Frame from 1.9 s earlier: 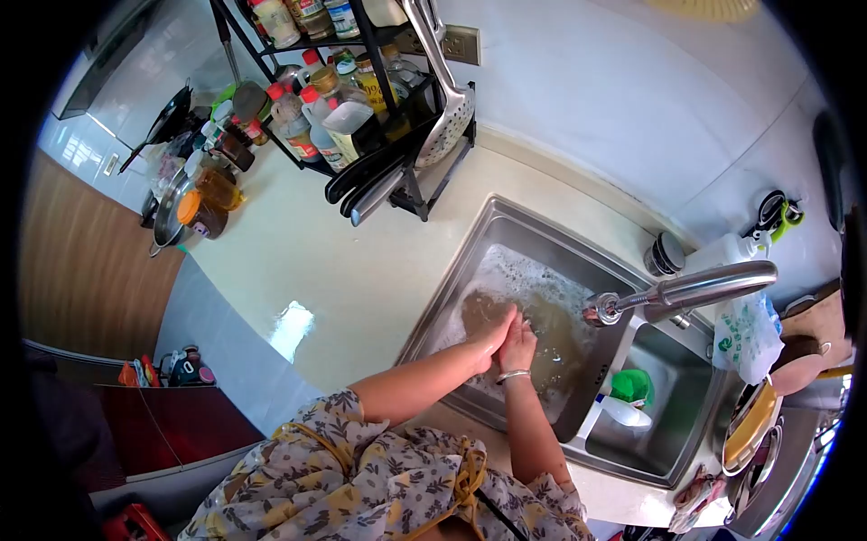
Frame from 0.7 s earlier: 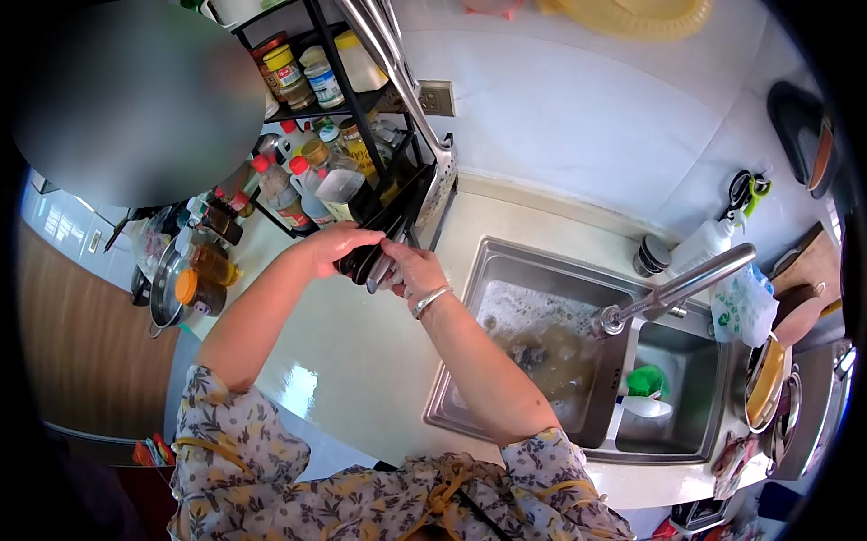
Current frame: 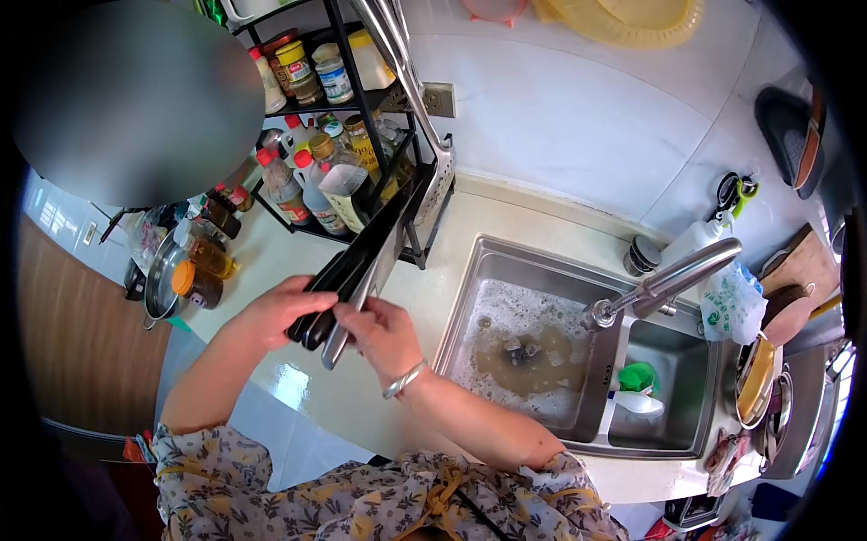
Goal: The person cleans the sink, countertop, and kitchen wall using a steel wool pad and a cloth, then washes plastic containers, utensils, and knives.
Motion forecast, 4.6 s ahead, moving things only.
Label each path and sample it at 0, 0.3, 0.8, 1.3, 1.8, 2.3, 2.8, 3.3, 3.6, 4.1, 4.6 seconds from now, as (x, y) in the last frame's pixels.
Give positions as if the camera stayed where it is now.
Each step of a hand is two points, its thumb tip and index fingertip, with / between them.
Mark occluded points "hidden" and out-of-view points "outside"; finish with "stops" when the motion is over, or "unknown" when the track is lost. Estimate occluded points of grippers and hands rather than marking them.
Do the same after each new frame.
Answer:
bunch of kitchen knives: (358, 275) (331, 335) (264, 350) (266, 308) (279, 296) stops
clear plastic tray: hidden hidden hidden hidden hidden hidden hidden (532, 353) (513, 354) (508, 351) (521, 358)
small white cloth: (341, 334) (320, 361) (289, 402) (278, 365) (293, 368) (376, 377) (465, 380) (541, 376) (523, 384) (525, 376) hidden
left hand: (326, 294)/(333, 288) (301, 390)/(316, 369) (260, 390)/(265, 378) (254, 349)/(251, 338) (271, 351)/(261, 329) (272, 351)/(261, 323) (271, 352)/(252, 317) (377, 360)/(375, 341) (511, 362)/(497, 354) (488, 362)/(488, 349) (501, 376)/(505, 356)
right hand: (340, 310)/(341, 314) (314, 395)/(322, 388) (265, 387)/(268, 389) (261, 346)/(264, 351) (271, 344)/(277, 355) (378, 316)/(378, 315) (450, 218)/(448, 215) (542, 357)/(544, 360) (519, 368)/(522, 370) (534, 363)/(537, 354) (527, 358)/(528, 353)

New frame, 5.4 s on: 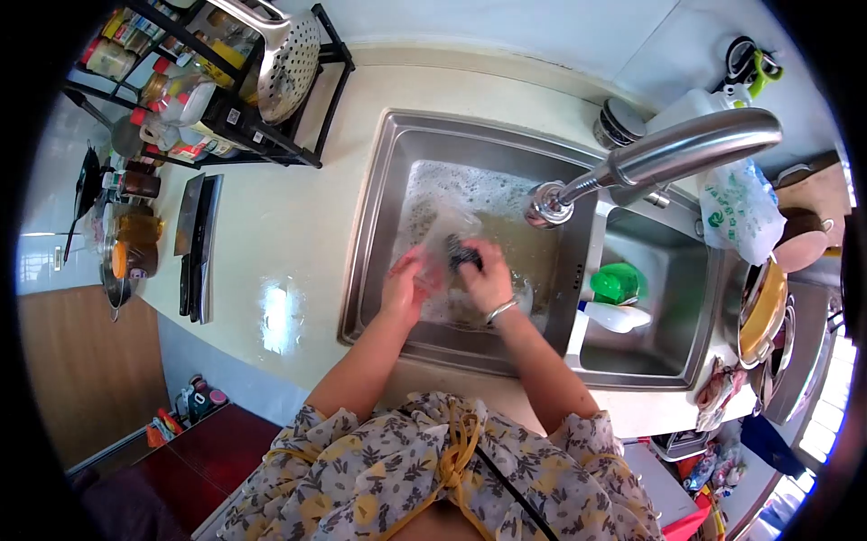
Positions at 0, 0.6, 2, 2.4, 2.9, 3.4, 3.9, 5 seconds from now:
clear plastic tray: (444, 243) (448, 263) (432, 255) (447, 263) (436, 255) (441, 259) stops
steel wool pad: (463, 254) (457, 228) (430, 293) (459, 250) (457, 262) (449, 233) (451, 245) (452, 233)
left hand: (418, 257)/(417, 245) (431, 259)/(455, 258) (424, 246)/(434, 241) (436, 253)/(451, 254) (422, 247)/(438, 252) (434, 250)/(462, 247) (432, 257)/(454, 262) (428, 249)/(448, 249)
right hand: (466, 265)/(468, 245) (461, 237)/(465, 224) (429, 291)/(429, 280) (460, 251)/(463, 248) (461, 264)/(462, 244) (452, 232)/(457, 223) (450, 247)/(454, 238) (452, 239)/(452, 227)

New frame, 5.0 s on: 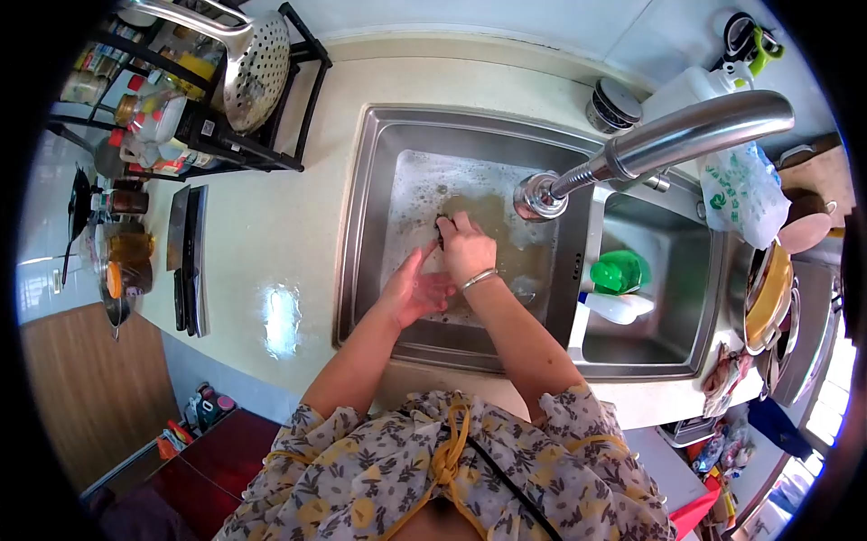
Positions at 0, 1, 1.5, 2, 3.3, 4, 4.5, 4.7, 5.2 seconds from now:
clear plastic tray: (433, 257) (449, 211) (458, 186) (437, 201) (455, 280) (433, 238) (456, 260) (456, 283) (468, 261)
steel wool pad: (443, 229) hidden hidden (477, 265) (490, 287) (438, 268) (445, 266) (487, 231) hidden
left hand: (419, 247)/(440, 245) (463, 254)/(455, 258) (448, 197)/(448, 197) (442, 236)/(442, 219) (450, 281)/(446, 260) (437, 273)/(435, 234) (450, 297)/(455, 267) (454, 303)/(459, 265) (469, 273)/(463, 265)
right hand: (444, 235)/(443, 222) (498, 262)/(498, 248) (497, 264)/(498, 251) (478, 266)/(484, 247) (479, 263)/(469, 260) (441, 269)/(440, 249) (442, 261)/(450, 251) (490, 227)/(496, 217) (508, 284)/(504, 273)

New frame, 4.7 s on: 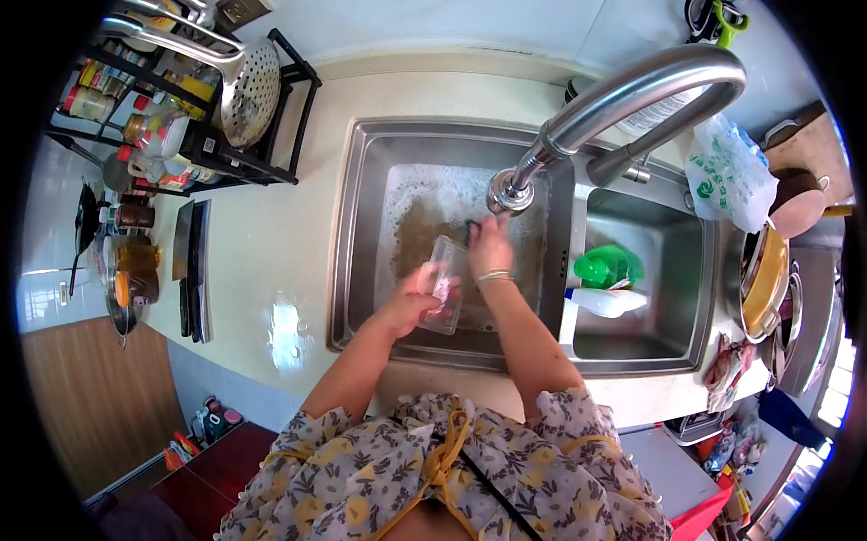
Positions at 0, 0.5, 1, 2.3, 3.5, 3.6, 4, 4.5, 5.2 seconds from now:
clear plastic tray: (443, 284) (453, 263) (463, 242) (390, 246) (422, 265) (428, 269) (419, 252) (421, 265) (435, 295)
steel wool pad: (473, 234) hidden hidden hidden hidden hidden hidden (482, 271) (449, 250)
small white cloth: hidden hidden hidden (458, 232) (419, 232) (434, 236) (454, 276) (460, 302) hidden
left hand: (441, 303)/(445, 266) (461, 278)/(456, 270) (448, 270)/(444, 261) (380, 262)/(381, 243) (420, 263)/(422, 247) (426, 273)/(422, 248) (405, 274)/(402, 240) (407, 275)/(395, 247) (431, 300)/(432, 253)
right hand: (475, 230)/(481, 220) (498, 285)/(495, 275) (474, 239)/(476, 241) (451, 267)/(450, 266) (434, 236)/(429, 220) (443, 245)/(444, 235) (456, 278)/(458, 269) (484, 279)/(476, 268) (452, 255)/(456, 238)

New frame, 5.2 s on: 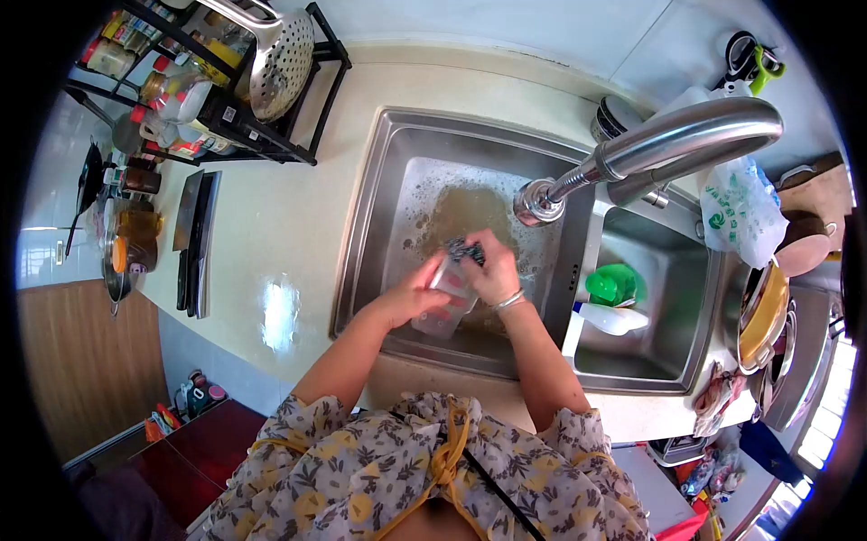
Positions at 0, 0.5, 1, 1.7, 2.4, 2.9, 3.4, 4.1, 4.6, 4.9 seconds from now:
clear plastic tray: (446, 295) (458, 295) (448, 293) (442, 278) (485, 252) (512, 247) (519, 244) (510, 234) (490, 247) (506, 231)
steel wool pad: (466, 252) (484, 244) (469, 243) (458, 247) (624, 244) (595, 243) (563, 243) (516, 267) (501, 246) (532, 276)
left hand: (442, 300)/(447, 252) (448, 290)/(463, 242) (439, 292)/(455, 244) (441, 275)/(438, 227) (478, 250)/(475, 231) (506, 222)/(506, 220) (507, 221)/(506, 215) (502, 244)/(503, 220) (470, 258)/(479, 216) (502, 229)/(504, 223)
right hand: (468, 257)/(474, 240) (477, 252)/(488, 242) (466, 249)/(474, 237) (458, 250)/(458, 236) (644, 209)/(638, 216) (669, 174)/(673, 181) (578, 214)/(579, 214) (513, 268)/(516, 256) (500, 245)/(504, 236) (537, 260)/(539, 255)

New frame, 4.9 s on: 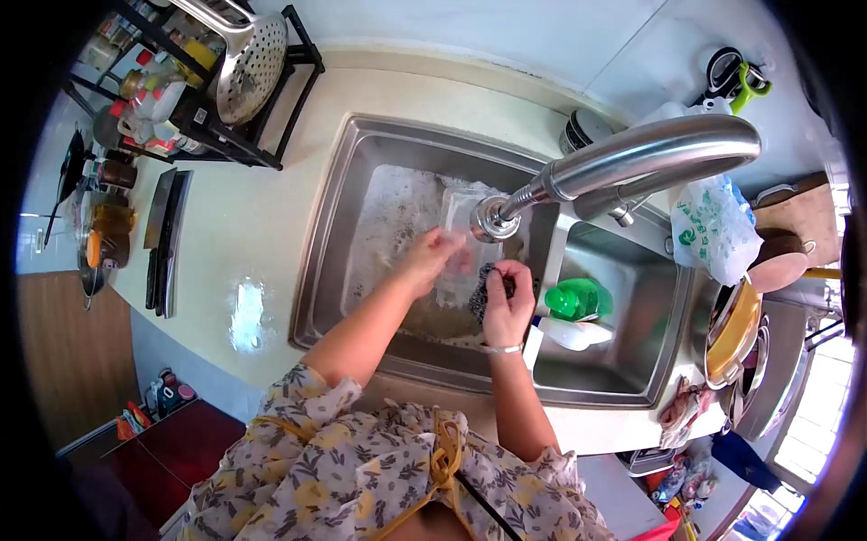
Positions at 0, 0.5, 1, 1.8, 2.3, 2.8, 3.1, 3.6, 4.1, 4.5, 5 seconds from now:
clear plastic tray: (466, 243) (471, 223) (474, 226) (410, 245) (382, 255) (331, 138) (291, 205) (209, 242) (188, 253) stops
steel wool pad: (489, 289) (514, 255) (589, 247) (538, 293) (423, 326) (353, 182) (320, 253) hidden hidden hidden hidden
small white cloth: hidden hidden hidden hidden hidden hidden hidden hidden (370, 277) (360, 260) (420, 238)
left hand: (462, 241)/(464, 235) (483, 220)/(499, 228) (494, 222)/(512, 227) (392, 256)/(393, 229) (366, 272)/(355, 243) (282, 277)/(283, 259) (269, 256)/(267, 232) (200, 272)/(193, 258) (243, 279)/(230, 253) (333, 229)/(367, 233) (380, 293)/(403, 257)
right hand: (494, 274)/(497, 269) (538, 223)/(535, 213) (608, 231)/(613, 217) (553, 276)/(553, 251) (406, 293)/(401, 291) (343, 148)/(342, 156) (309, 225)/(306, 227) (464, 311)/(472, 306) (376, 293)/(376, 271) (377, 258)/(380, 244) (437, 224)/(433, 212)

